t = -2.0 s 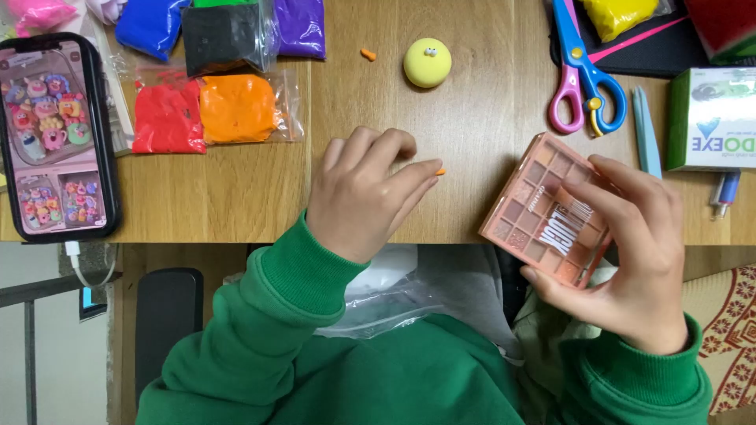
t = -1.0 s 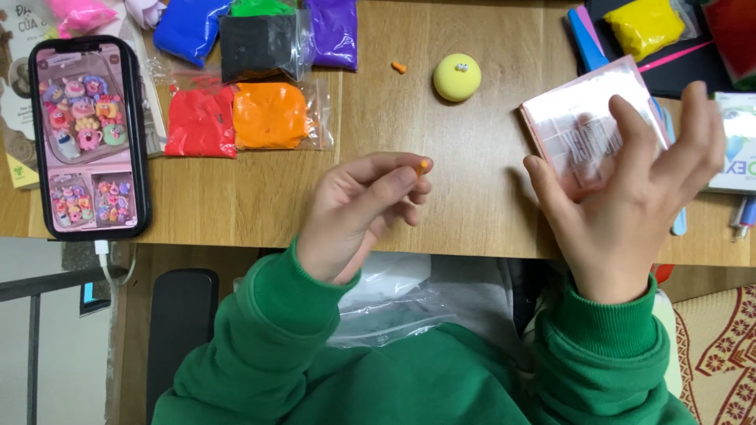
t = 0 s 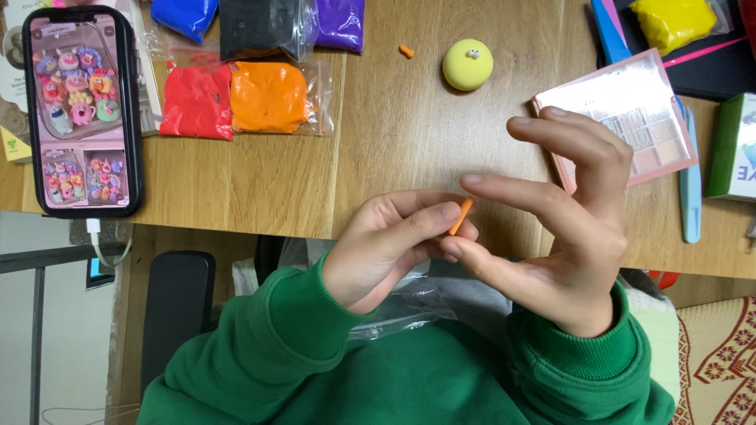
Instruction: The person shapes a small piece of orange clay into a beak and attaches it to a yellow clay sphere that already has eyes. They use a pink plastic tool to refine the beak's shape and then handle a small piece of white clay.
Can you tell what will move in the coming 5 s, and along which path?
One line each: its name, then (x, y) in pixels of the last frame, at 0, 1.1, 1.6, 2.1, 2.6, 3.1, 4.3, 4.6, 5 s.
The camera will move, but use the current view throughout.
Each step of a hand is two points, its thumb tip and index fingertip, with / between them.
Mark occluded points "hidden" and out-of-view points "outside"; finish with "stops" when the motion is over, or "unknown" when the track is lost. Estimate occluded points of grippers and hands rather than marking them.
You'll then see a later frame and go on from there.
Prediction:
orange clay strip (beak): (461, 216) (474, 226) (480, 234) (480, 234) (465, 228) (447, 217) (452, 212) (455, 215) (453, 209)
left hand: (450, 211)/(470, 209) (460, 222)/(472, 211) (464, 235)/(473, 221) (467, 237)/(476, 228) (453, 239)/(461, 227) (431, 223)/(442, 215) (438, 222)/(446, 212) (441, 217)/(458, 204) (444, 223)/(452, 200)
right hand: (445, 229)/(471, 178) (463, 242)/(492, 195) (479, 252)/(496, 214) (481, 247)/(500, 217) (468, 240)/(483, 210) (438, 236)/(464, 184) (454, 219)/(471, 206) (460, 224)/(472, 214) (458, 229)/(467, 209)

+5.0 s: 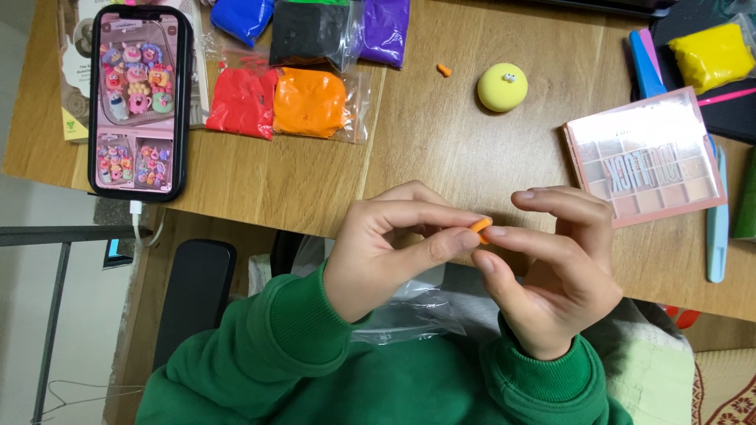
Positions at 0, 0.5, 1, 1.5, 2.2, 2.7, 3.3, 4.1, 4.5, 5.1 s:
orange clay strip (beak): (481, 228) (480, 235) (476, 233) (474, 228) (496, 223) (479, 235) (478, 242) (465, 207) (462, 207) hidden
pink eyeshadow palette: (644, 161) (644, 161) (644, 161) (644, 161) (644, 161) (644, 161) (644, 161) (644, 161) (639, 155) (460, 210)
left hand: (471, 241)/(480, 219) (471, 243)/(482, 224) (466, 240)/(478, 228) (463, 237)/(471, 228) (478, 236)/(476, 188) (474, 234)/(482, 212) (462, 249)/(473, 221) (460, 213)/(454, 196) (445, 215)/(446, 191) (381, 189)/(387, 173)
right hand: (485, 247)/(495, 229) (473, 243)/(516, 228) (469, 245)/(498, 206) (477, 238)/(498, 225) (508, 224)/(500, 218) (470, 263)/(487, 218) (485, 249)/(494, 230) (558, 201)/(657, 149) (579, 187)/(716, 108) (467, 266)/(451, 190)

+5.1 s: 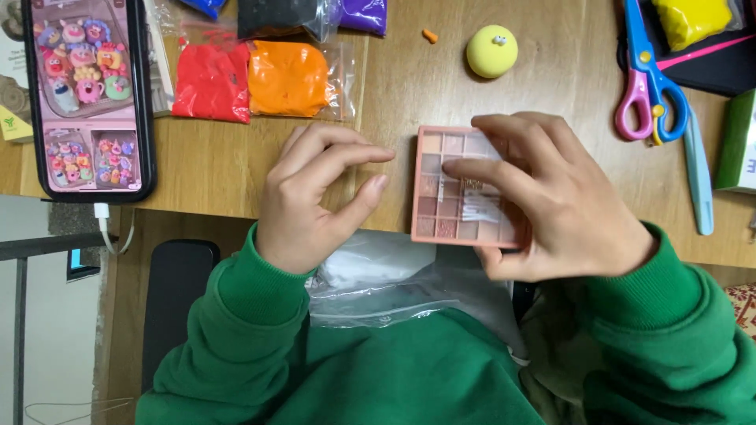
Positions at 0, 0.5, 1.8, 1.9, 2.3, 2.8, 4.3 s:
orange clay strip (beak): hidden hidden (464, 200) (466, 196) (497, 179) (502, 170) (500, 197)
pink eyeshadow palette: (472, 187) (471, 172) (677, 106) (684, 92) stops
left hand: (380, 172)/(386, 154) (385, 177)/(389, 165) (456, 197)/(447, 191) (456, 194)/(450, 191) (483, 177)/(483, 168) (482, 176)/(478, 158) (493, 204)/(485, 170)
right hand: (474, 244)/(453, 167) (467, 235)/(451, 153) (616, 147)/(687, 79) (608, 144)/(703, 73) (513, 181)/(521, 158) (521, 171)/(530, 165) (506, 209)/(499, 180)

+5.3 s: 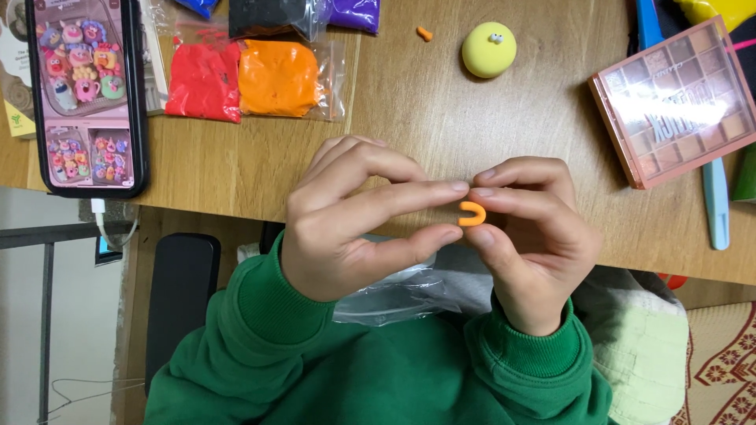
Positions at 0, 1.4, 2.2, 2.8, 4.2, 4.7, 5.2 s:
orange clay strip (beak): (474, 214) (495, 215) (495, 225) (469, 218) (478, 77) (509, 51) (516, 60)
left hand: (460, 221)/(458, 186) (475, 227)/(480, 202) (470, 234)/(477, 198) (450, 219)/(453, 212) (467, 75)/(462, 72) (491, 42)/(493, 53) (476, 9)/outside
right hand: (478, 224)/(481, 196) (504, 227)/(509, 194) (505, 234)/(514, 211) (464, 230)/(494, 196) (489, 106)/(517, 64) (509, 53)/(528, 36) (510, 59)/(532, 55)

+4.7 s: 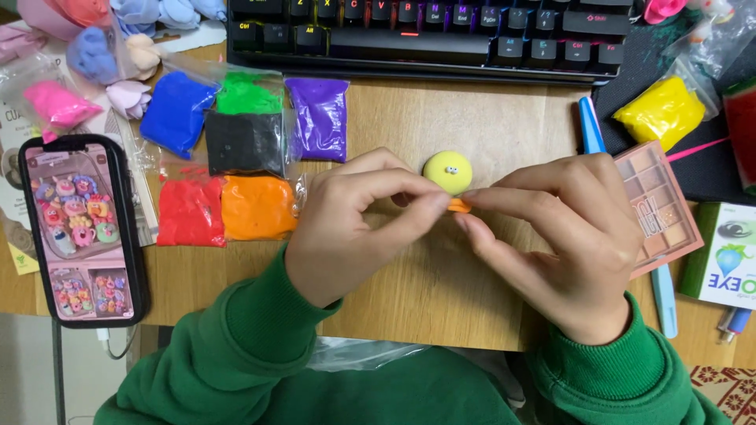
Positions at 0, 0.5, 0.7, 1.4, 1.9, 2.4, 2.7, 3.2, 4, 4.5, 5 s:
orange clay strip (beak): (458, 205) (465, 212) (464, 209) (447, 243) (451, 246) (448, 246) (447, 246) (447, 246) (452, 264) (459, 275) (465, 279)
left hand: (442, 201)/(446, 199) (427, 167)/(434, 140) (425, 193)/(440, 131) (425, 195)/(451, 136) (431, 193)/(451, 141) (432, 194)/(452, 142) (433, 193)/(451, 141) (436, 196)/(455, 141) (442, 258)/(441, 228) (452, 277)/(454, 272) (457, 283)/(459, 278)
right hand: (458, 208)/(474, 194) (460, 211)/(480, 208) (460, 214)/(480, 204) (455, 250)/(458, 230) (445, 251)/(467, 240) (444, 248)/(462, 240) (444, 247)/(461, 240) (441, 244)/(459, 237) (455, 271)/(461, 262) (469, 280)/(474, 268) (479, 279)/(473, 265)

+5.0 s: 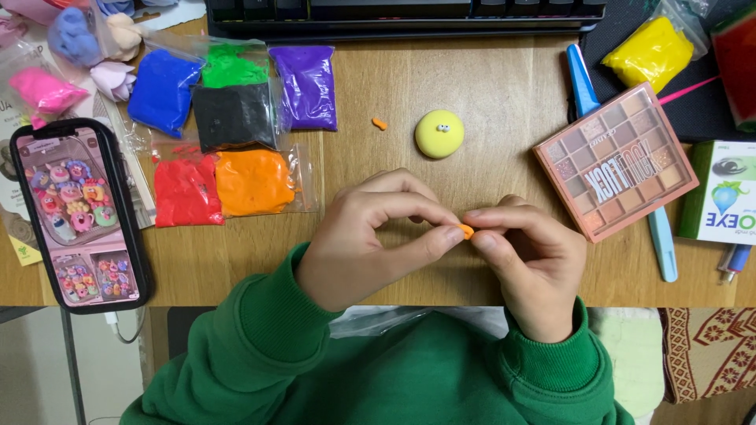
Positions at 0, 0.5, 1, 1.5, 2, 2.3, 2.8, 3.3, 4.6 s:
orange clay strip (beak): (465, 231) (474, 234) (469, 229) (463, 225) (448, 210) (464, 185) (460, 191) (457, 179) (445, 230)
yellow clay sphere with eyes: (439, 133) (439, 133) (439, 133) (439, 133) (439, 133) (439, 133) (439, 133) (439, 133) (431, 203)
left hand: (458, 232)/(459, 228) (458, 230)/(463, 229) (457, 222)/(462, 222) (451, 222)/(456, 220) (425, 206)/(429, 202) (417, 161)/(419, 141) (449, 194)/(451, 194) (448, 183)/(445, 180) (446, 229)/(430, 172)
right hand: (480, 232)/(473, 220) (469, 236)/(485, 221) (463, 236)/(482, 215) (454, 229)/(473, 214) (443, 209)/(461, 202) (452, 181)/(472, 177) (452, 190)/(472, 181) (460, 177)/(477, 175) (445, 233)/(459, 221)

